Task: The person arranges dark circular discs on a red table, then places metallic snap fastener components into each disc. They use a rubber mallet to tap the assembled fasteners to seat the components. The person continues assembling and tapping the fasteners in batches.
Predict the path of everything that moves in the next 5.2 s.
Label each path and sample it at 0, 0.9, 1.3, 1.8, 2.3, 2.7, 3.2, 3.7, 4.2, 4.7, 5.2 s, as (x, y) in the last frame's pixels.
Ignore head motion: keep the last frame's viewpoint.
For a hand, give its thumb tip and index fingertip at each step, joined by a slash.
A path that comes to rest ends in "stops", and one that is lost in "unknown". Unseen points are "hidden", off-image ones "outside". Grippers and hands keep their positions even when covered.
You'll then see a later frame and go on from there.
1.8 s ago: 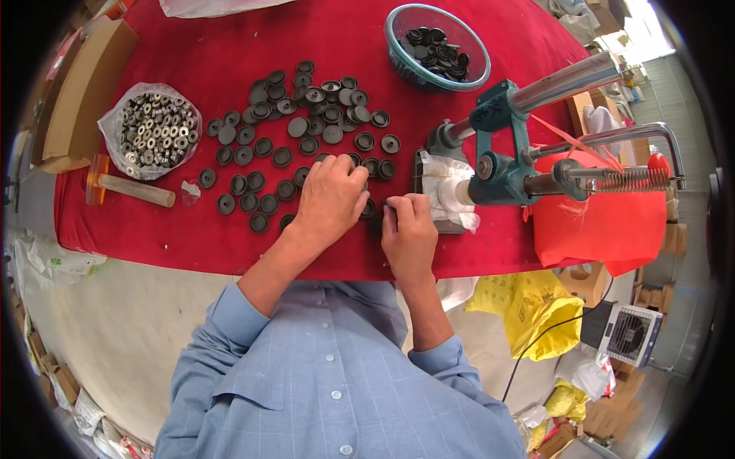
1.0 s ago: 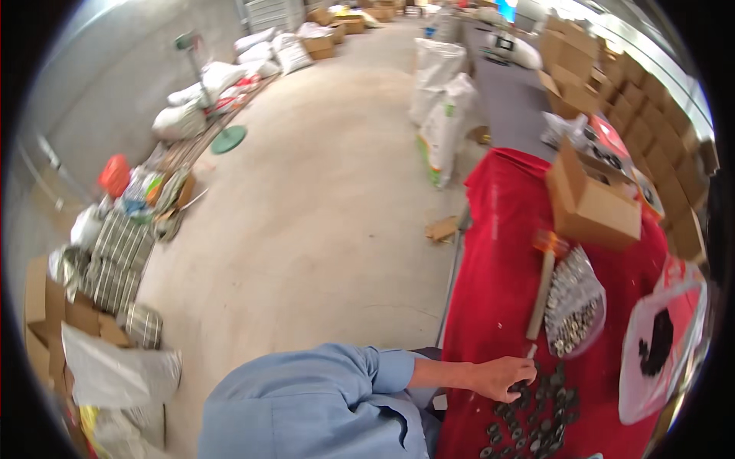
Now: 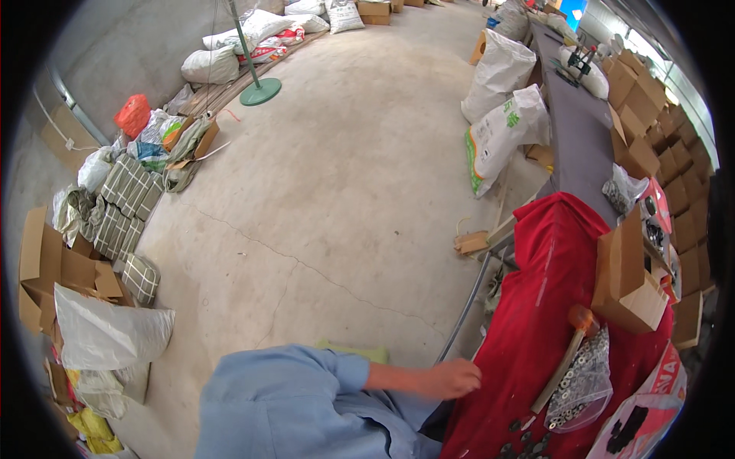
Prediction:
left hand: (466, 390)/(470, 385) (378, 387)/(380, 386) (397, 388)/(397, 383) (429, 353)/(430, 345) (442, 360)/(448, 356) (505, 454)/(517, 457) (504, 457)/(524, 458) (525, 447)/(536, 447) (546, 435)/(555, 431) (534, 452)/(543, 449) (548, 441)/(553, 444)
right hand: (501, 442)/(515, 439) outside outside outside outside outside outside outside outside outside outside

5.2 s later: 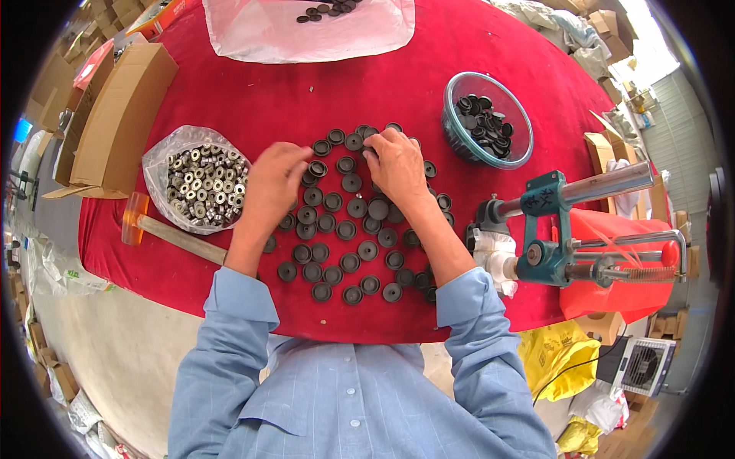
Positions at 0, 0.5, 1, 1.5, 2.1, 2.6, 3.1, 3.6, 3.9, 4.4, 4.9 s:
dark round disc: hidden hidden hidden hidden hidden (376, 208) (363, 205) (317, 188) (280, 145) hidden hidden
dark round disc: hidden hidden hidden hidden hidden hidden (423, 194) (430, 188) (432, 147) (425, 140) (425, 140)
left hand: (299, 166)/(303, 153) (262, 180)/(265, 165) (290, 212)/(292, 193) (264, 224)/(265, 215) (262, 234)/(267, 217) (337, 225)/(340, 206) (365, 216)/(368, 190) (315, 188)/(322, 171) (283, 147)/(279, 135) (292, 139)/(289, 128) (283, 144)/(279, 130)
right hand: (367, 153)/(369, 145) (330, 174)/(327, 164) (322, 166)/(321, 156) (321, 181)/(321, 169) (344, 200)/(342, 191) (405, 193)/(408, 180) (436, 189)/(443, 173) (426, 194)/(431, 177) (431, 155)/(435, 149) (408, 171)/(406, 156) (419, 155)/(419, 146)

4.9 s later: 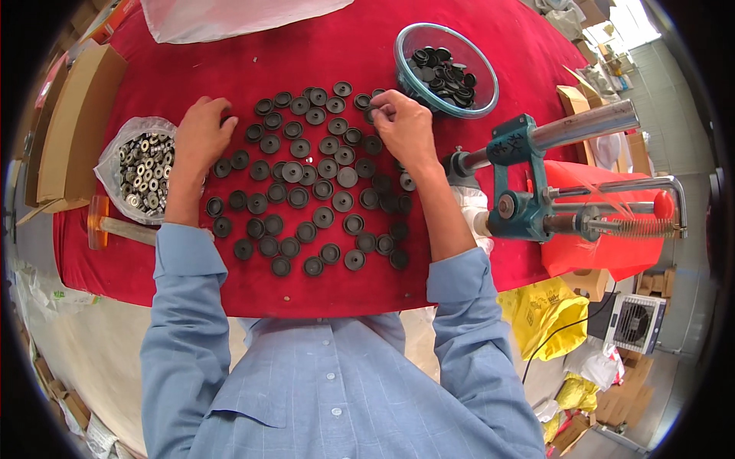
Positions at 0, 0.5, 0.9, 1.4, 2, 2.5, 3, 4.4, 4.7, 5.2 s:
dark round disc: hidden hidden hidden hidden (281, 267) (281, 267) hidden (272, 276) (261, 281) (271, 275)
left hand: (233, 119)/(228, 106) (238, 123)/(234, 110) (318, 125)/(326, 102) (298, 111)/(311, 89) (320, 141)/(334, 120) (310, 140)/(323, 115) (295, 261)/(301, 231) (268, 275)/(266, 264) (257, 279)/(257, 270) (285, 287)/(269, 262)
right hand: (375, 113)/(375, 103) (349, 127)/(350, 112) (346, 123)/(344, 112) (352, 100)/(347, 84) (385, 164)/(385, 154) (402, 132)/(395, 120) (411, 210)/(409, 200) (414, 180)/(414, 165) (368, 261)/(368, 243) (374, 273)/(380, 247)

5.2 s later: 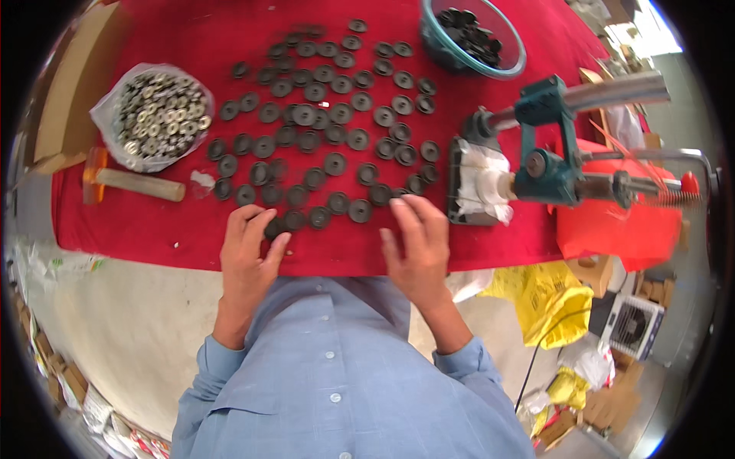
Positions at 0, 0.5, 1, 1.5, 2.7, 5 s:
handful of dark discs: hidden hidden hidden hidden (296, 40) (484, 8)
handful of dark discs: hidden hidden hidden hidden (274, 55) outside
left hand: (287, 242)/(272, 213) (266, 202)/(216, 165) (284, 176)/(239, 132) (270, 112)/(237, 77) (281, 62)/(275, 49) outside
right hand: (386, 231)/(395, 202) (395, 217)/(413, 181) (411, 186)/(431, 151) (396, 98)/(414, 76) (297, 48)/(299, 35) (490, 7)/(495, 1)

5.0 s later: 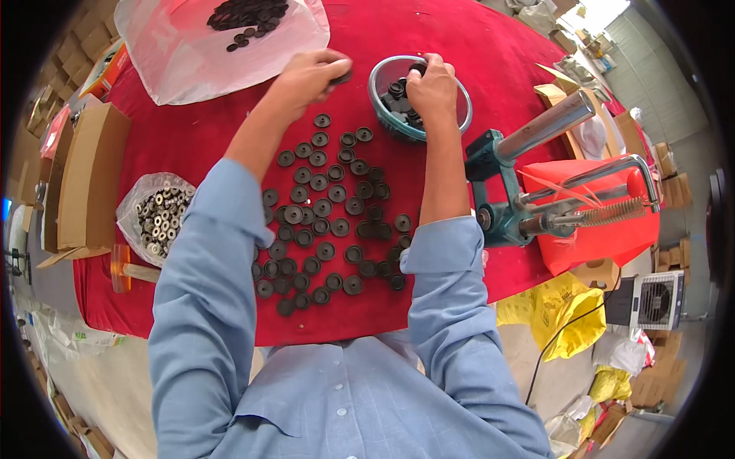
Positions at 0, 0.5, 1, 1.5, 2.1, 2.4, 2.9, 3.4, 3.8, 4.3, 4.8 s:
handful of dark discs: hidden hidden (353, 129) (338, 152) (392, 137) (403, 165) (378, 168) (382, 194) (402, 189) (374, 214) (370, 216)
handful of dark discs: hidden hidden (311, 115) (286, 121) (333, 139) (323, 141) (303, 144) (281, 149) (212, 181) (261, 216) (267, 213)
left hand: (350, 62)/(352, 65) (337, 72)/(337, 69) (316, 117)/(314, 110) (288, 110)/(301, 108) (333, 135)/(338, 130) (339, 152)/(338, 140) (334, 169)/(336, 157) (303, 148)/(302, 148) (229, 155)/(230, 162) (270, 224)/(266, 206) (271, 218)/(264, 207)
right hand: (422, 68)/(426, 59) (344, 142)/(342, 131) (346, 131)/(342, 121) (334, 151)/(339, 141) (392, 130)/(386, 122) (393, 146)/(388, 143) (368, 172)/(379, 162) (377, 197)/(385, 179) (396, 177)/(387, 169) (369, 223)/(373, 204) (366, 223)/(372, 205)

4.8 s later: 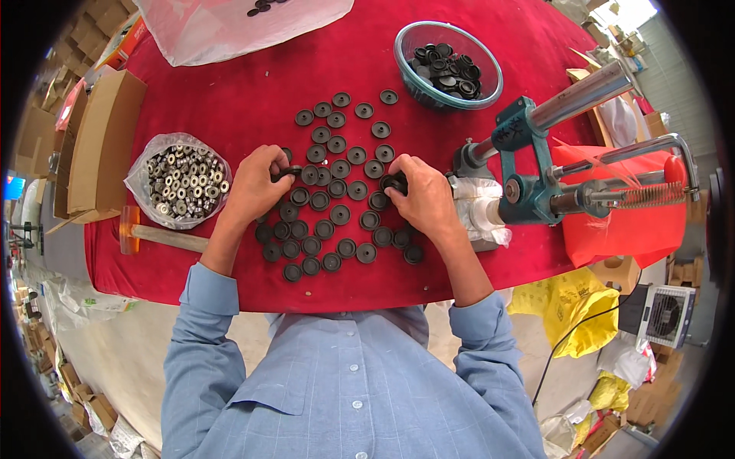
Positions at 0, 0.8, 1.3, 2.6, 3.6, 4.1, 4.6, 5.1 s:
handful of dark discs: (394, 184) (453, 43) (443, 69) hidden hidden hidden hidden hidden
handful of dark discs: (285, 173) (419, 49) (432, 72) hidden hidden hidden hidden hidden
handful of dark discs: hidden hidden (294, 197) (258, 194) (272, 205) (305, 252) (305, 252) (302, 265)
handful of dark discs: hidden hidden (347, 188) (328, 210) (331, 236) (337, 240) (378, 240) (385, 272)
left hand: (289, 178)/(282, 166) (423, 17)/(427, 21) (300, 199)/(289, 183) (261, 197)/(252, 183) (278, 207)/(267, 192) (310, 250)/(312, 236) (315, 258)/(311, 236) (312, 265)/(308, 251)
right hand: (389, 190)/(397, 171) (443, 50)/(464, 32) (343, 186)/(355, 178) (327, 207)/(330, 194) (339, 246)/(334, 233) (334, 243)/(336, 231) (364, 243)/(356, 233) (368, 273)/(369, 254)

